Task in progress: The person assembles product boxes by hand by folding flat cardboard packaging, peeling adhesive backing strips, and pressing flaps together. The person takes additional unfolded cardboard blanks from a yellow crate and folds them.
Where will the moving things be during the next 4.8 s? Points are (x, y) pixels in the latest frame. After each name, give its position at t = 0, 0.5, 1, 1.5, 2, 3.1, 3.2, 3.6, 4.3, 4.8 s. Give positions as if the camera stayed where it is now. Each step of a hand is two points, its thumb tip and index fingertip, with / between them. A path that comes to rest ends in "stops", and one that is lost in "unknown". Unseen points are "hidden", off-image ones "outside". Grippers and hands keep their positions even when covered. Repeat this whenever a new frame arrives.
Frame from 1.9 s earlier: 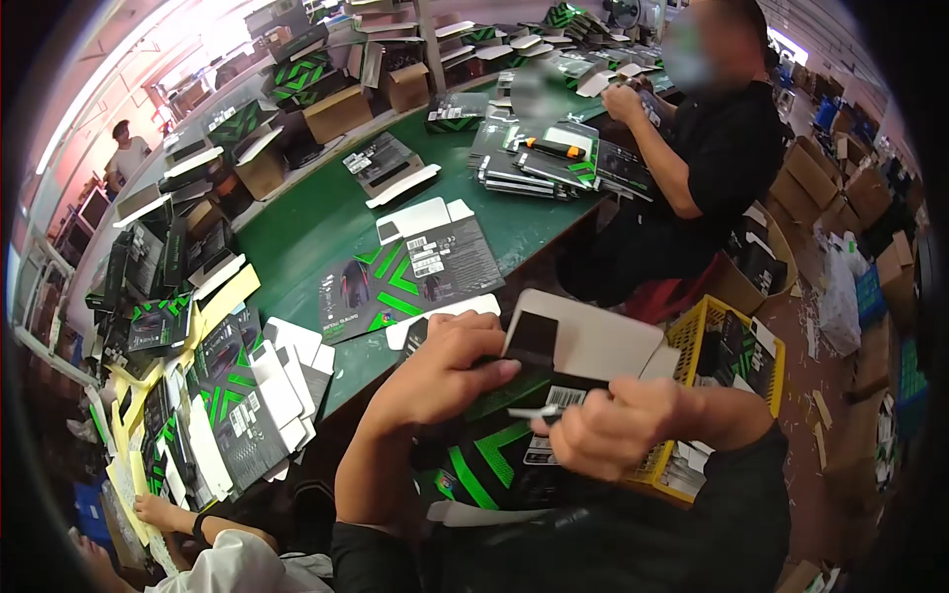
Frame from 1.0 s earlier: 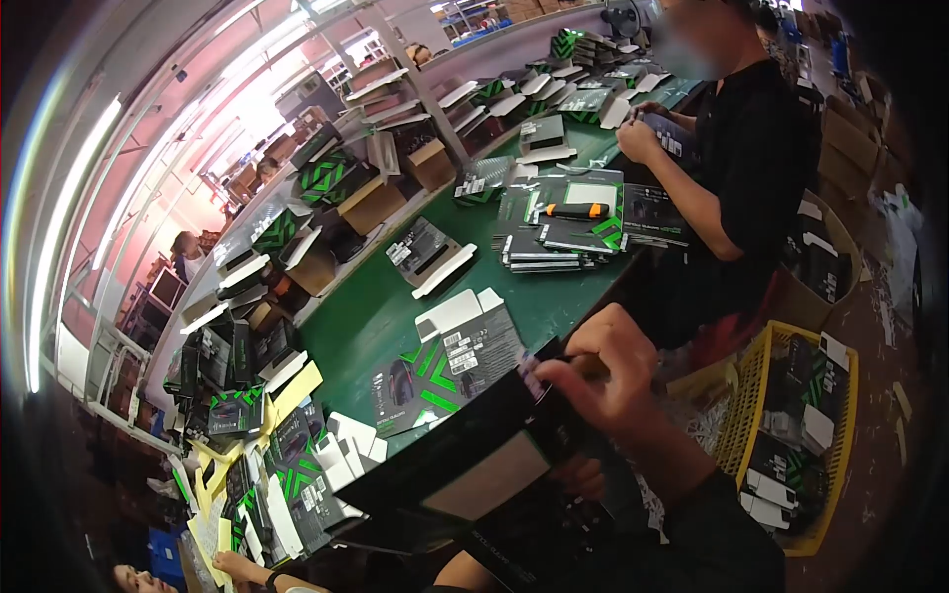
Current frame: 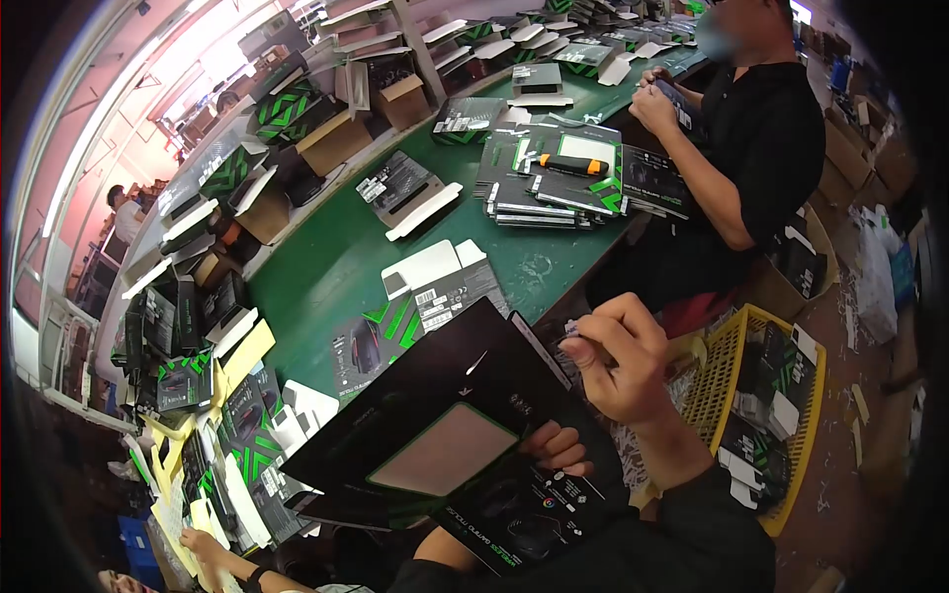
black and green mouse box: (437, 437) (421, 445) (375, 443) (459, 434) (466, 467) (456, 399) (465, 400) (477, 427) (489, 455) (484, 455)
small yellow-handled pick tool: (575, 357) (543, 355) (532, 374) (521, 390) (512, 404) hidden hidden hidden hidden (573, 445)
white adhesive backing strip: (571, 331) (506, 354) (507, 371) (660, 340) (495, 449) (412, 457) (428, 457) (450, 487) (473, 512) (446, 530)
left hand: (537, 439)/(521, 452) (520, 442)/(506, 460) (453, 446)/(453, 453) (389, 392)/(390, 407) (445, 417)/(430, 421) (444, 470)/(369, 366) (448, 473)/(381, 358) (472, 508)/(418, 390) (475, 506)/(400, 410) (435, 535)/(411, 421)
right hand: (561, 340)/(578, 332) (508, 367)/(539, 345) (524, 380)/(556, 375) (624, 355)/(650, 318) (487, 430)/(491, 381) (553, 381)/(554, 321) (542, 398)/(532, 310) (506, 392)/(494, 360) (568, 474)/(530, 443) (536, 465)/(551, 447)

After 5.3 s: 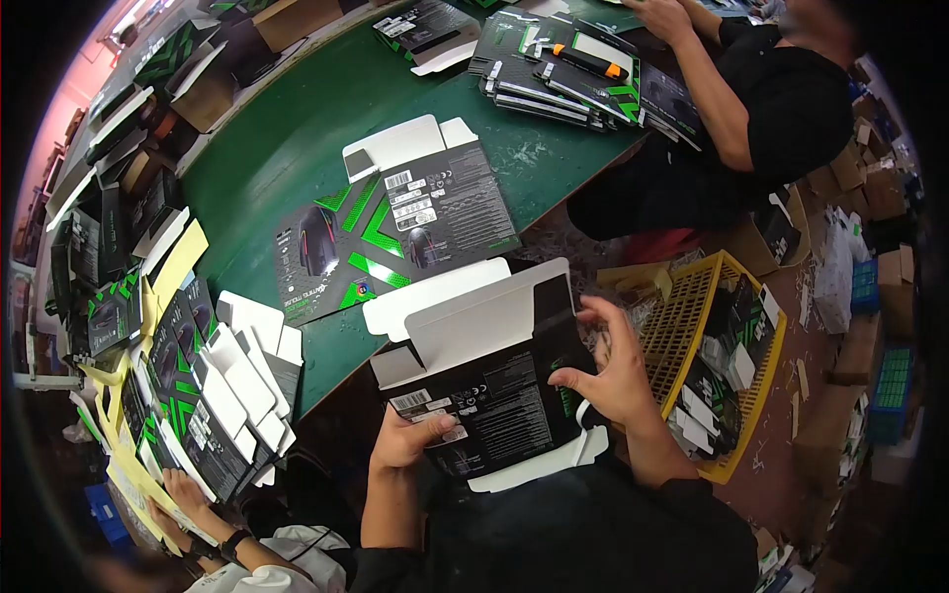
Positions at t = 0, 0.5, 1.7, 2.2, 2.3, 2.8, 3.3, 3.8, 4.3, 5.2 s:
black and green mouse box: (489, 388) (492, 373) (501, 479) (530, 501) (530, 498) (528, 504) (470, 509) (465, 497) (498, 491) (572, 428)
left hand: (452, 420)/(448, 382) (477, 405)/(428, 346) (473, 402)/(448, 364) (483, 439)/(488, 414) (475, 423)/(483, 405) (466, 441)/(482, 425) (473, 463)/(462, 446) (473, 462)/(464, 449) (482, 460)/(469, 448) (516, 485)/(471, 413)
right hand: (553, 365)/(586, 309) (535, 385)/(570, 290) (545, 369)/(548, 360) (561, 376)/(548, 377) (563, 378)/(550, 379) (557, 380)/(543, 376) (550, 407)/(525, 410) (549, 425)/(531, 420) (551, 437)/(544, 418) (597, 376)/(582, 357)

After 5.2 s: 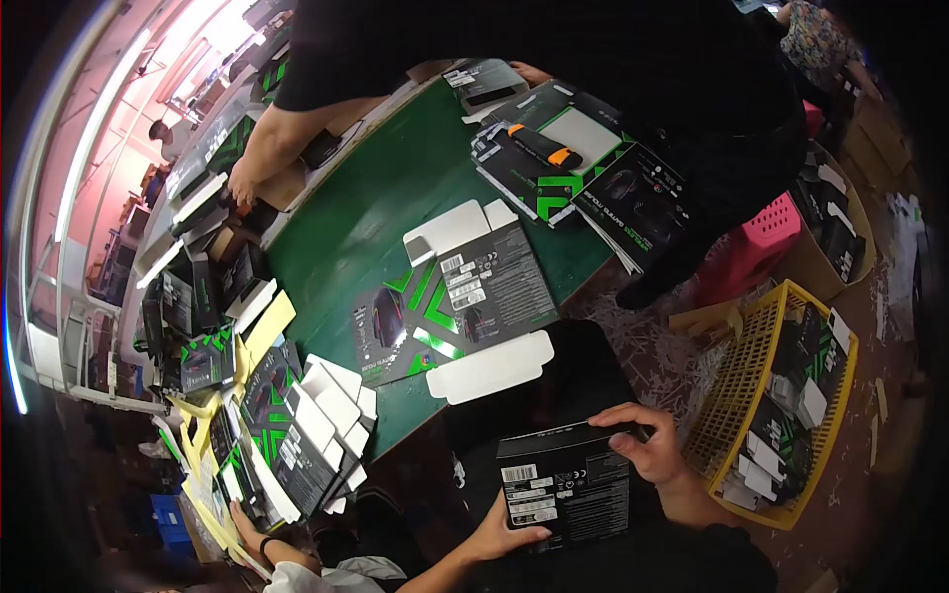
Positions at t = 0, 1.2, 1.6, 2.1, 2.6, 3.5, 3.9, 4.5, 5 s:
black and green mouse box: (566, 486) (346, 194) stops
black and green mouse box: (452, 304) (454, 331) (477, 414) (494, 422) (534, 460) (471, 437) (474, 452) (462, 435) (460, 447)
small yellow-handled pick tool: hidden hidden (596, 481) (631, 516) hidden hidden hidden (604, 411) (575, 382)
white adhesive backing strip: hidden hidden hidden hidden (553, 429) (596, 374) (491, 419) (565, 389) (535, 374)
left hand: (546, 530)/(517, 465) (429, 318)/(385, 294) (459, 414)/(422, 383) (511, 406)/(481, 367) (561, 457)/(529, 440) (532, 436)/(524, 449) (531, 449)/(528, 459) (525, 452)/(523, 459) (522, 453)/(522, 464)
right hand: (609, 440)/(601, 422) (640, 409)/(619, 414) (576, 440)/(559, 411) (620, 492)/(625, 491) (579, 425)/(589, 421) (580, 385)/(606, 378) (487, 437)/(528, 409) (552, 397)/(584, 392) (531, 385)/(555, 372)

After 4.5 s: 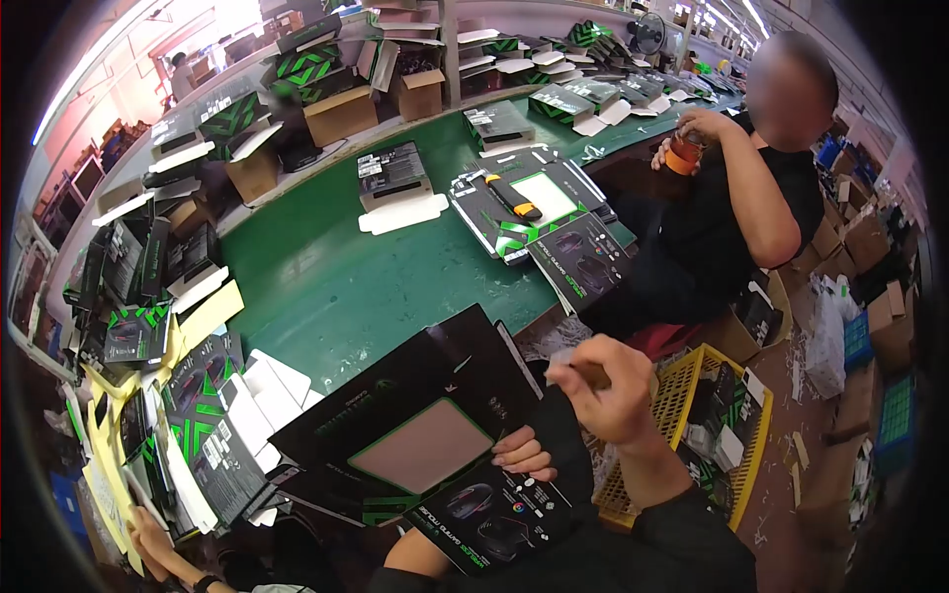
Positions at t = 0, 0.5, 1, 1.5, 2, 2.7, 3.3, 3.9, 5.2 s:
black and green mouse box: (423, 437) (417, 448) (424, 456) (385, 412) (549, 431) (525, 407) (491, 434) (483, 448) (498, 470)
small yellow-handled pick tool: (590, 377) (561, 361) (612, 372) (652, 380) (682, 386) (563, 419) (559, 433) (556, 444) (551, 437)
white adhesive backing strip: (559, 360) (527, 356) (549, 396) (616, 357) hidden hidden hidden hidden hidden
left hand: (499, 441)/(494, 451) (497, 442)/(492, 456) (508, 444)/(496, 459) (469, 418)/(464, 421) (472, 369)/(477, 389) (556, 472)/(490, 400) (479, 467)/(468, 430) (459, 482)/(453, 445) (472, 463)/(463, 455)
right hand: (548, 368)/(575, 362) (522, 366)/(544, 354) (540, 391)/(564, 388) (602, 377)/(622, 381) (659, 379)/(686, 366) (522, 437)/(554, 419) (557, 446)/(532, 423) (537, 466)/(527, 447) (525, 441)/(530, 435)

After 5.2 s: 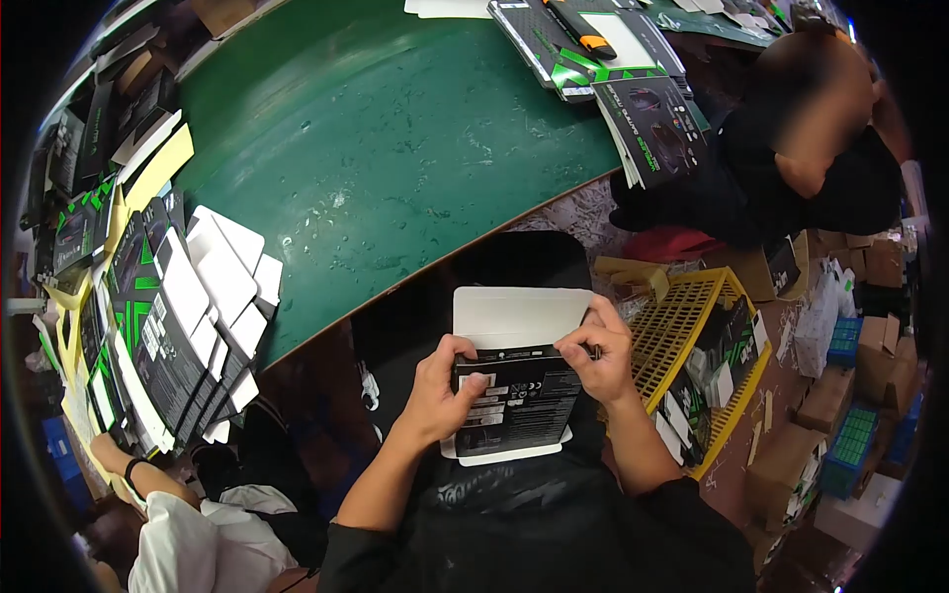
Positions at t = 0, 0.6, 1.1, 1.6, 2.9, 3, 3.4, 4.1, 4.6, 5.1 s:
black and green mouse box: (516, 385) (506, 401) (507, 403) (510, 407) (506, 407) (506, 401) (465, 364) (376, 20) stops
small yellow-handled pick tool: (592, 351) (597, 347) (595, 347) (595, 346) (589, 362) (589, 360) (622, 345) (590, 392) (584, 387) (565, 399)
left hand: (483, 373)/(469, 357) (463, 357)/(445, 324) (465, 350)/(472, 336) (471, 363)/(472, 350) (486, 380)/(473, 370) (487, 380)/(470, 360) (436, 383)/(406, 336) (492, 245)/(500, 201) (785, 559)/(796, 573) unknown
right hand: (557, 350)/(563, 341) (552, 343)/(564, 325) (552, 335)/(555, 328) (562, 336)/(550, 334) (545, 378)/(546, 355) (547, 372)/(548, 354) (637, 313)/(626, 321) (572, 376)/(566, 392) (563, 374)/(564, 384) (544, 387)/(545, 398)

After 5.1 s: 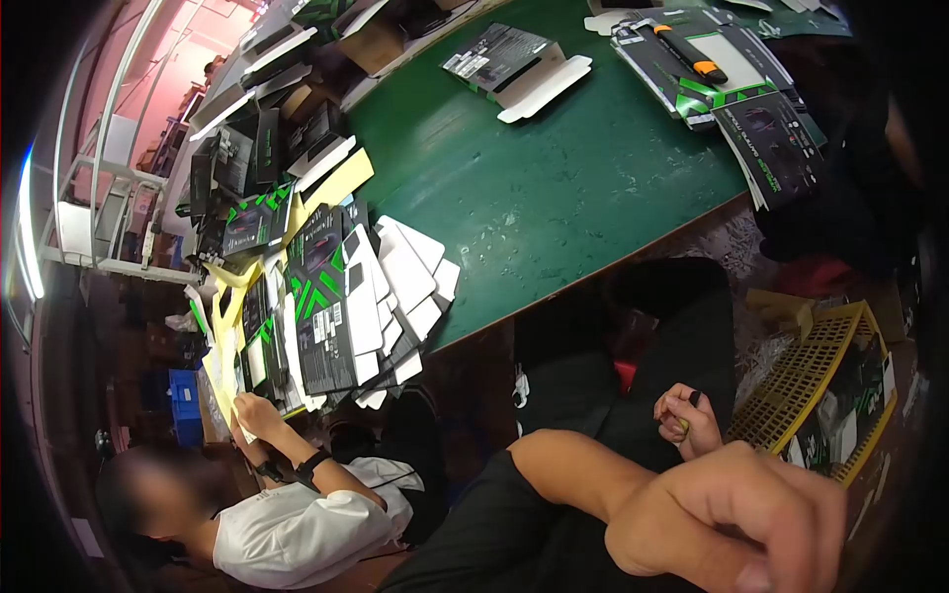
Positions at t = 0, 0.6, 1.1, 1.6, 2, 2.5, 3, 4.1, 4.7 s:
stack of flat box blanks: (799, 476) (799, 476) (799, 476) (799, 476) (803, 472) (803, 468) (802, 470) (802, 528) (759, 449)
small yellow-handled pick tool: (688, 412) (671, 436) hidden hidden hidden hidden hidden hidden hidden
right hand: (671, 398)/(670, 410) (656, 419)/(656, 429) (678, 457)/(675, 456) (803, 517)/(797, 517) (805, 491)/(797, 487) (821, 477)/(808, 488) (806, 481)/(797, 487) (784, 572)/(787, 568) (759, 526)/(779, 511)

